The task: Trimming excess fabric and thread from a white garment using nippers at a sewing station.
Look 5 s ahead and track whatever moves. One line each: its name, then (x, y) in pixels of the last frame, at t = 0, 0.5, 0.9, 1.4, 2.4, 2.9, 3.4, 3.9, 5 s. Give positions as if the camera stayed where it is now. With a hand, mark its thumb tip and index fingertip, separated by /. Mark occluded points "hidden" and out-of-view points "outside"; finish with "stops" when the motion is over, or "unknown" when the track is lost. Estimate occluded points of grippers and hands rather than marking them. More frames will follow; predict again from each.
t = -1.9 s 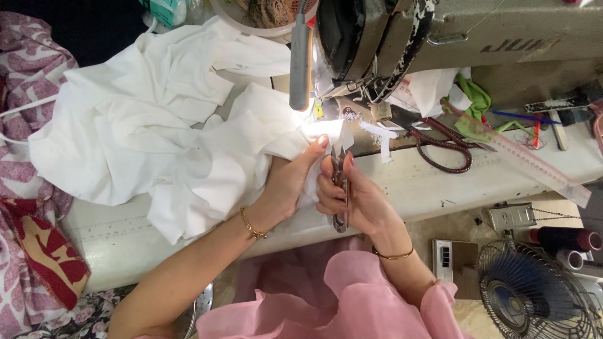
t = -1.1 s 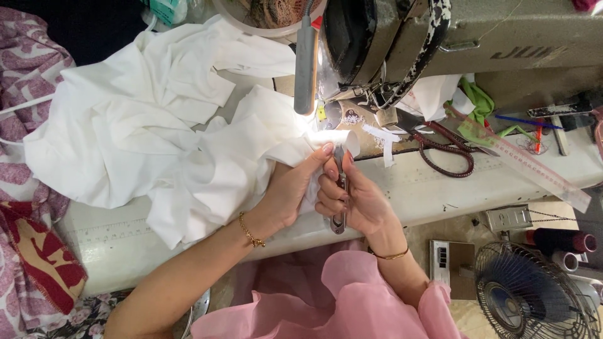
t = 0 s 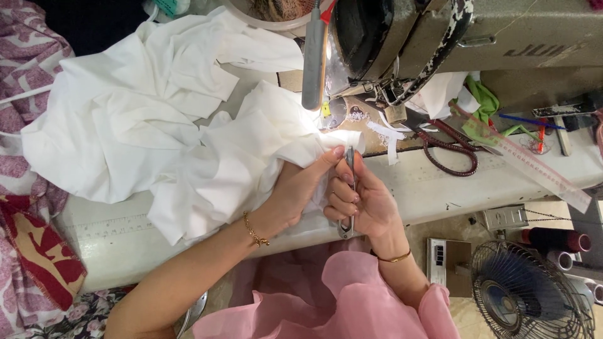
metal thread nippers: (349, 191) (353, 191) (369, 187) (380, 164) (355, 161) (354, 161) (358, 162) (381, 168) (369, 156)
left hand: (338, 147)/(343, 175) (340, 150)/(345, 177) (339, 155)/(343, 163) (343, 156)/(344, 164) (339, 152)/(343, 153) (340, 154)/(343, 157) (341, 155)/(343, 159) (336, 152)/(335, 163) (328, 141)/(330, 153)
right hand: (361, 157)/(353, 181) (366, 157)/(357, 183) (365, 181)/(350, 176) (360, 149)/(362, 147) (352, 161)/(356, 165) (352, 161)/(358, 161) (354, 157)/(360, 169) (351, 158)/(366, 147) (355, 151)/(361, 129)

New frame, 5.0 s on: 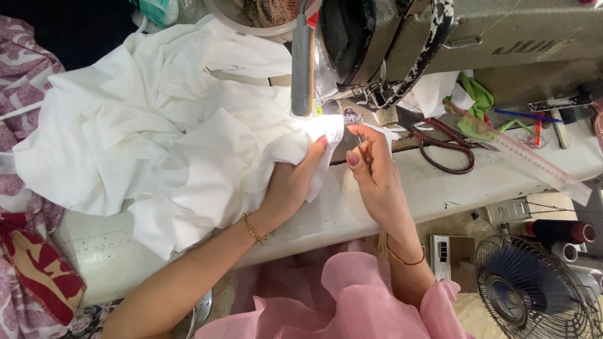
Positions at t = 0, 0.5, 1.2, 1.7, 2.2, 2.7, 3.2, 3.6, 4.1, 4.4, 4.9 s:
metal thread nippers: (364, 156) (354, 155) (348, 153) (362, 151) (373, 164) (383, 160) (371, 162) (370, 161) (354, 158) (352, 156) (358, 155)
left hand: (322, 143)/(325, 155) (330, 143)/(334, 150) (331, 145)/(335, 156) (333, 144)/(331, 157) (337, 151)/(333, 163) (338, 147)/(330, 163) (340, 149)/(338, 159) (333, 145)/(333, 155) (337, 149)/(332, 165) (337, 150)/(334, 165) (341, 155)/(346, 156)
right hand: (350, 153)/(355, 130) (349, 158)/(348, 137) (342, 155)/(349, 157) (356, 148)/(359, 156) (343, 155)/(359, 142) (365, 143)/(370, 145) (351, 147)/(358, 142) (355, 160)/(372, 141) (350, 158)/(356, 162) (349, 155)/(357, 163) (356, 154)/(358, 163)

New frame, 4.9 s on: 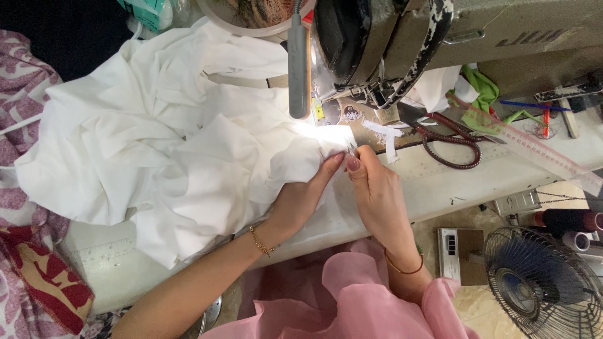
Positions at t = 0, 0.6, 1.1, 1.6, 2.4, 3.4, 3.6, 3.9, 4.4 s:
metal thread nippers: (354, 157) (351, 159) (350, 158) (378, 162) (382, 161) (341, 160) (342, 160) stops
left hand: (337, 158)/(342, 159) (333, 160)/(335, 165) (333, 164)/(336, 159) (334, 154)/(323, 174) (337, 154)/(326, 173) (323, 150)/(332, 149) (324, 150)/(332, 153) stops
right hand: (352, 157)/(355, 166) (344, 160)/(356, 164) (345, 158)/(357, 167) (359, 156)/(367, 146) (362, 145)/(366, 150) (334, 161)/(345, 163) (335, 160)/(345, 162) (336, 159)/(346, 163) (339, 156)/(346, 164)

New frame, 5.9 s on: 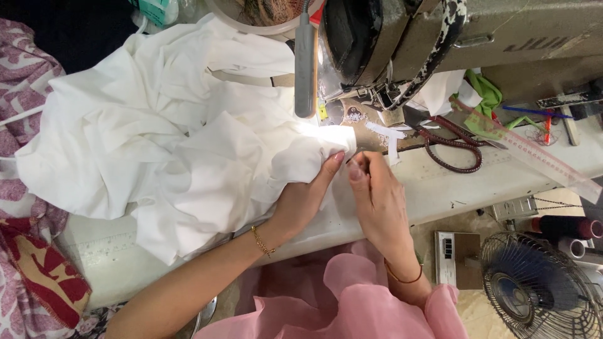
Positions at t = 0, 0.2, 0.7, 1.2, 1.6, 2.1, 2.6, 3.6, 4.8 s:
metal thread nippers: (361, 168) (354, 161) (356, 159) (358, 161) (358, 161) (361, 157) (366, 166) (364, 164) (354, 192)
left hand: (338, 159)/(342, 162) (341, 170)/(345, 158) (335, 176)/(347, 156) (337, 169)/(344, 166) (333, 179)/(342, 159) (337, 172)/(343, 159) (331, 158)/(326, 183) (330, 157)/(330, 182) (329, 156)/(334, 175)
right hand: (352, 165)/(358, 165) (348, 163)/(355, 165) (351, 158)/(360, 170) (348, 159)/(356, 168) (348, 159)/(356, 168) (359, 155)/(358, 173) (344, 157)/(348, 160) (347, 153)/(351, 155) (360, 163)/(338, 181)

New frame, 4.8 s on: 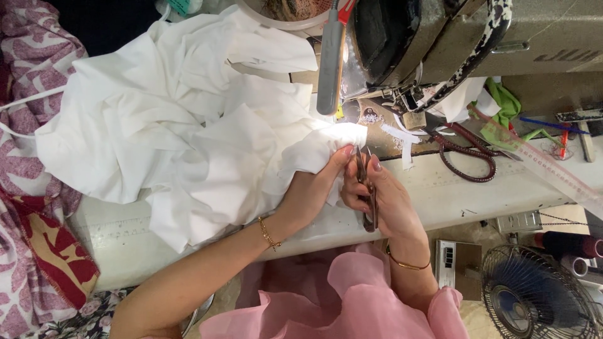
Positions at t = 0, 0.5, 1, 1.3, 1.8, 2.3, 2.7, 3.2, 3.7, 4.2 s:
metal thread nippers: (367, 188) (369, 188) (366, 161) (367, 159) (371, 158) (393, 169) (387, 174) (407, 171) (372, 165) (373, 161)
left hand: (346, 150)/(349, 169) (348, 150)/(351, 168) (351, 154)/(357, 160) (353, 154)/(355, 164) (353, 155)/(357, 166) (355, 156)/(351, 170) (353, 165)/(343, 198) (357, 167)/(363, 172) (350, 165)/(355, 172) (355, 163)/(359, 172)
right hand: (376, 159)/(352, 176) (376, 162)/(354, 177) (362, 161)/(367, 165) (363, 159)/(370, 164) (366, 156)/(369, 162) (363, 160)/(380, 150) (368, 158)/(372, 160) (391, 155)/(394, 153) (365, 164)/(373, 164) (370, 160)/(373, 170)

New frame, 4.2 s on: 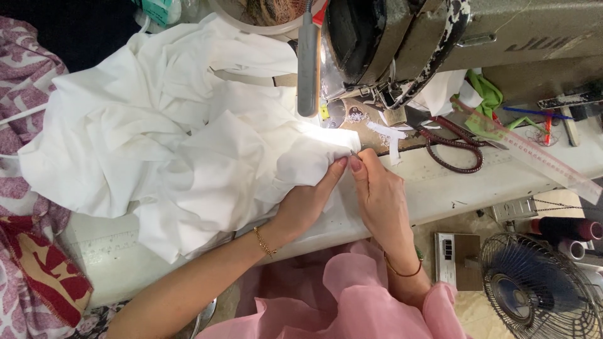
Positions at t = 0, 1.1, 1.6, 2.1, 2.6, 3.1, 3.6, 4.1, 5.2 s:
white garment: (176, 139) (176, 141) (177, 140) (181, 141) (191, 152) (195, 150) (100, 157) (149, 143) (168, 148)
metal thread nippers: (357, 159) (377, 167) (372, 168) (403, 176) (411, 186) (398, 190) (393, 196) (339, 194) (375, 202)
left hand: (340, 162)/(345, 171) (340, 158)/(336, 180) (341, 165)/(346, 176) (353, 235)/(340, 207) (279, 160)/(275, 150) (172, 82)/(181, 97) (39, 52)/(91, 62) (260, 110)/(291, 110) (261, 213)/(261, 215)
right hand: (354, 159)/(359, 168) (361, 152)/(359, 155) (354, 158)/(361, 151) (375, 165)/(378, 163) (383, 176)/(383, 175) (370, 181)/(376, 165) (367, 189)/(367, 175) (313, 193)/(323, 158) (356, 196)/(350, 180)

